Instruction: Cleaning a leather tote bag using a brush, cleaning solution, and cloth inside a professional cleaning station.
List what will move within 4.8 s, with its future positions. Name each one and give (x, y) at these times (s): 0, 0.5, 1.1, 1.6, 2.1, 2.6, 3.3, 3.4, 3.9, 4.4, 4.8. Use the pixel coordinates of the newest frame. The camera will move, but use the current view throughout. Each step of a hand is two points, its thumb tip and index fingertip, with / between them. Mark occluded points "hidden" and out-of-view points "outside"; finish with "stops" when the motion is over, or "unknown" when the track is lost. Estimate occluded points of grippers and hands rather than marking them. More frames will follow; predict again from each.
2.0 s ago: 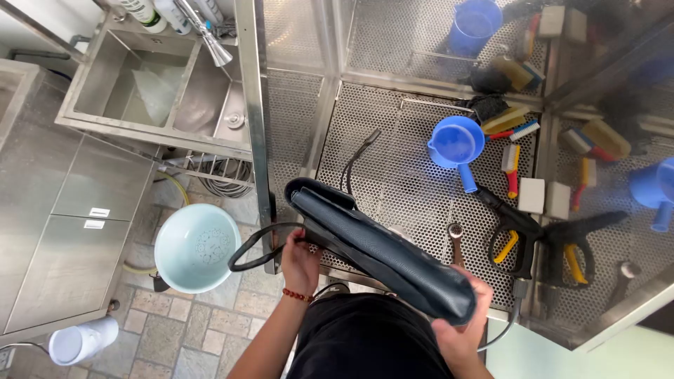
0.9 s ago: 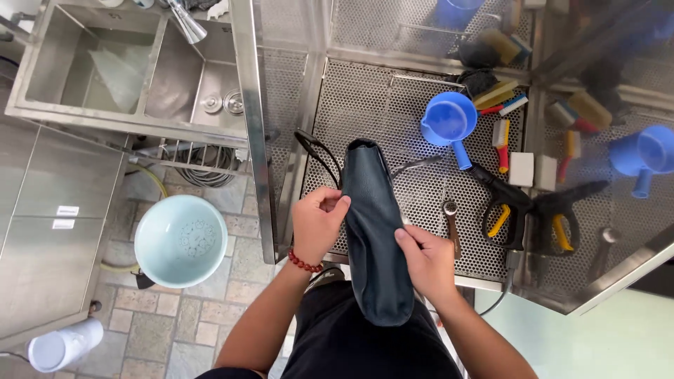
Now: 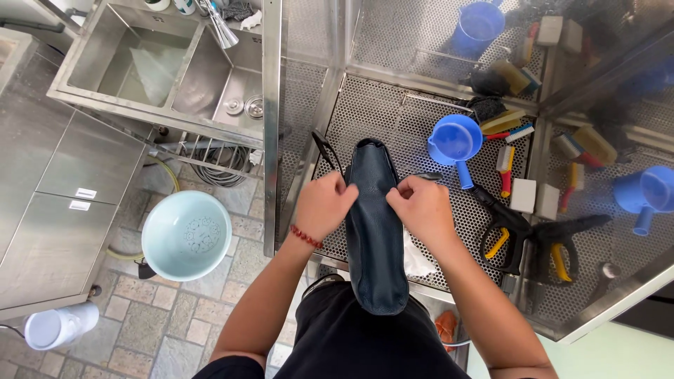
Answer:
dark leather tote bag: (376, 226) (384, 226) (351, 228) (353, 230) (344, 237) (341, 238) (354, 203) (363, 212) (411, 185) (389, 157) (418, 173)
left hand: (354, 186)/(342, 194) (359, 162)/(348, 172) (371, 236)/(348, 199) (333, 255)/(338, 218) (324, 255)/(321, 215) (341, 260)/(329, 212) (316, 282)/(335, 241) (325, 285)/(347, 255) (335, 279)/(333, 273) (316, 246)/(311, 239) (381, 212)/(384, 199)
right hand: (391, 190)/(398, 191) (397, 169)/(399, 168) (361, 196)/(363, 188) (381, 135)/(384, 137) (393, 220)/(415, 210) (360, 223)/(364, 204) (394, 153)/(387, 151) (393, 156)/(385, 151) (461, 93)/(462, 89) (427, 84)/(409, 80) (474, 113)/(447, 113)

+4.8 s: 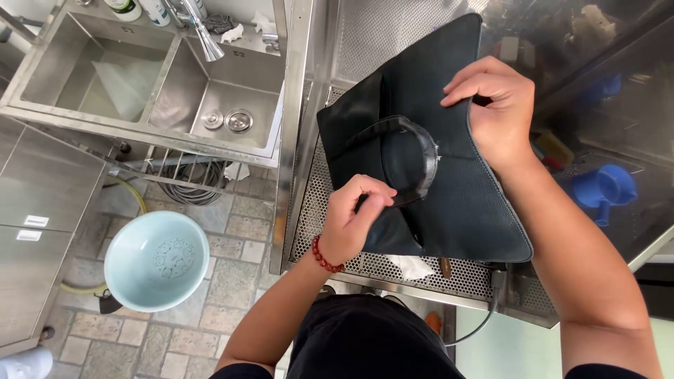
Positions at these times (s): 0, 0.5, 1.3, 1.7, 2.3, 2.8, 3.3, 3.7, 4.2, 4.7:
dark leather tote bag: (421, 163) (394, 170) (374, 156) (395, 184) (371, 207) (365, 202) (368, 200) (363, 200) (360, 203) (371, 181)
wooden-handled round brush: (444, 266) (444, 266) (444, 266) (444, 266) (444, 266) (444, 266) (444, 266) (444, 266) (440, 231) hidden
white cloth: (411, 266) (411, 266) (411, 266) (411, 266) (411, 266) (411, 266) (423, 260) (470, 224) (448, 215) (448, 215)
left hand: (388, 204)/(388, 191) (368, 95)/(366, 94) (364, 145)/(380, 137) (377, 158)/(408, 145) (343, 189)/(364, 182) (316, 204)/(337, 194) (320, 214)/(341, 207) (347, 215)/(366, 208) (340, 224)/(359, 218) (338, 193)/(364, 182)
right hand: (473, 102)/(448, 103) (472, 113)/(455, 104) (435, 137)/(431, 131) (418, 270)/(418, 256) (401, 313)/(393, 274) (429, 204)/(420, 197) (428, 258)/(425, 250) (476, 241)/(481, 231) (434, 253)/(444, 246) (415, 271)/(406, 268)

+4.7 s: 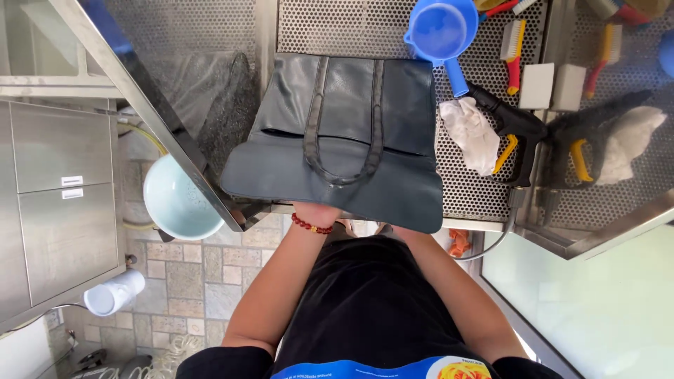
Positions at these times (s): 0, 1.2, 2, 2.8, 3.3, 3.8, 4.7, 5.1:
dark leather tote bag: (339, 137) (342, 158) (337, 166) (332, 166) (335, 166) (335, 170) (337, 171) (332, 167)
wooden-handled round brush: hidden (333, 248) (369, 176) (409, 44) (413, 52) (419, 45) (428, 44) (426, 40)
left hand: (301, 159)/(330, 141) (268, 242)/(299, 220) (289, 235)/(297, 227) (247, 238)/(277, 216) (264, 229)/(283, 212) (257, 221)/(286, 207) (267, 214)/(290, 200) (265, 221)/(290, 204)
right hand: (420, 215)/(412, 210) (350, 248)/(351, 241) (368, 197)/(373, 192) (433, 45)/(431, 34) (427, 70)/(432, 50) (429, 58)/(434, 41) (441, 54)/(450, 51) (439, 49)/(452, 40)

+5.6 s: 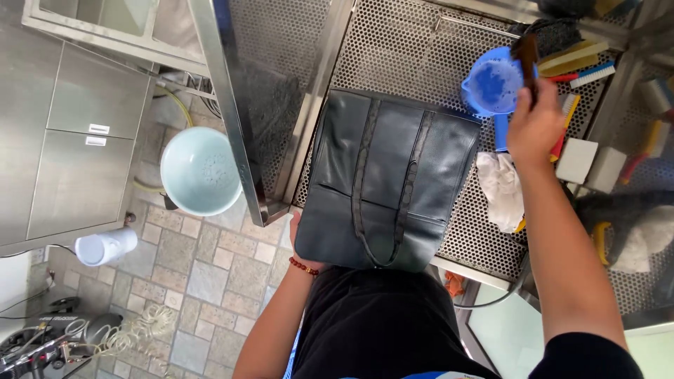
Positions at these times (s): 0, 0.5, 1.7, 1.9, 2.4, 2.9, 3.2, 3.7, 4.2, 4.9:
dark leather tote bag: (384, 179) (393, 186) (384, 183) (389, 180) (392, 189) (395, 184) stops
wooden-handled round brush: (528, 68) (521, 93) (328, 242) (351, 235) (357, 225) (348, 226) (349, 225) (340, 202) (354, 209) (340, 217)
left hand: (298, 212)/(330, 201) (298, 214)/(332, 202) (313, 203)/(343, 217) (318, 211)/(345, 217) (314, 211)/(345, 212) (320, 202)/(339, 206) (319, 204)/(341, 204) (321, 209)/(343, 206) (324, 210)/(348, 208) (317, 204)/(345, 204)
right hand: (520, 95)/(528, 89) (513, 116)/(522, 113) (335, 261)/(342, 247) (345, 252)/(352, 237) (351, 240)/(356, 226) (352, 239)/(352, 224) (351, 238)/(349, 223) (352, 216)/(347, 200) (361, 221)/(356, 205) (351, 238)/(348, 222)

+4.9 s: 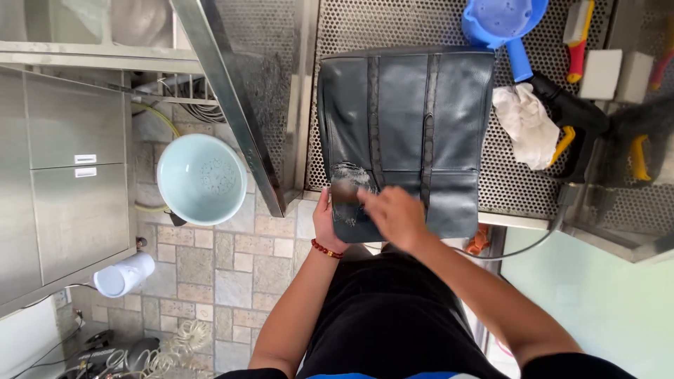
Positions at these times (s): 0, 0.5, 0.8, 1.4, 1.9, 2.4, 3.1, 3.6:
dark leather tote bag: (403, 142) (409, 140) (404, 137) (406, 142) (403, 136) (409, 138) (408, 130) (417, 135)
wooden-handled round brush: (353, 194) (370, 205) (362, 221) (358, 235) (392, 221) (406, 231) (412, 210) (428, 210)
left hand: (324, 187)/(353, 179) (324, 188)/(356, 182) (322, 186)/(358, 182) (314, 187)/(361, 182) (316, 185)/(363, 179) (334, 187)/(365, 180) (355, 200)/(387, 190) (365, 200)/(406, 186)
right hand: (369, 212)/(362, 197) (382, 230)/(373, 217) (378, 241)/(373, 223) (378, 256)/(376, 237) (396, 246)/(396, 231) (406, 251)/(407, 235) (417, 237)/(417, 219) (426, 227)/(424, 211)

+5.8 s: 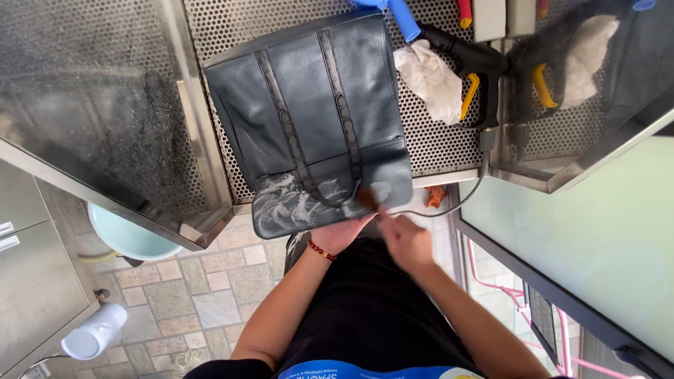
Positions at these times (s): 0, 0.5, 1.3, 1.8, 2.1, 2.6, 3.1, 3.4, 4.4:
dark leather tote bag: (313, 124) (305, 132) (307, 134) (307, 147) (312, 150) (323, 143) stops
wooden-handled round brush: (372, 203) (404, 196) (313, 215) (325, 195) (351, 188) (353, 186) (352, 183) (352, 194) (317, 229)
left hand: (331, 194)/(351, 191) (310, 200)/(344, 185) (240, 203)/(269, 183) (272, 216)/(296, 194) (292, 227)/(321, 202) (299, 223)/(328, 200) (309, 220)/(334, 196) (294, 208)/(326, 190) (281, 186)/(310, 185)
right hand: (391, 223)/(390, 214) (405, 214)/(404, 199) (330, 237)/(327, 219) (335, 217)/(330, 199) (359, 201)/(354, 191) (362, 205)/(359, 187) (362, 203)/(366, 189) (359, 211)/(363, 193) (336, 233)/(327, 213)

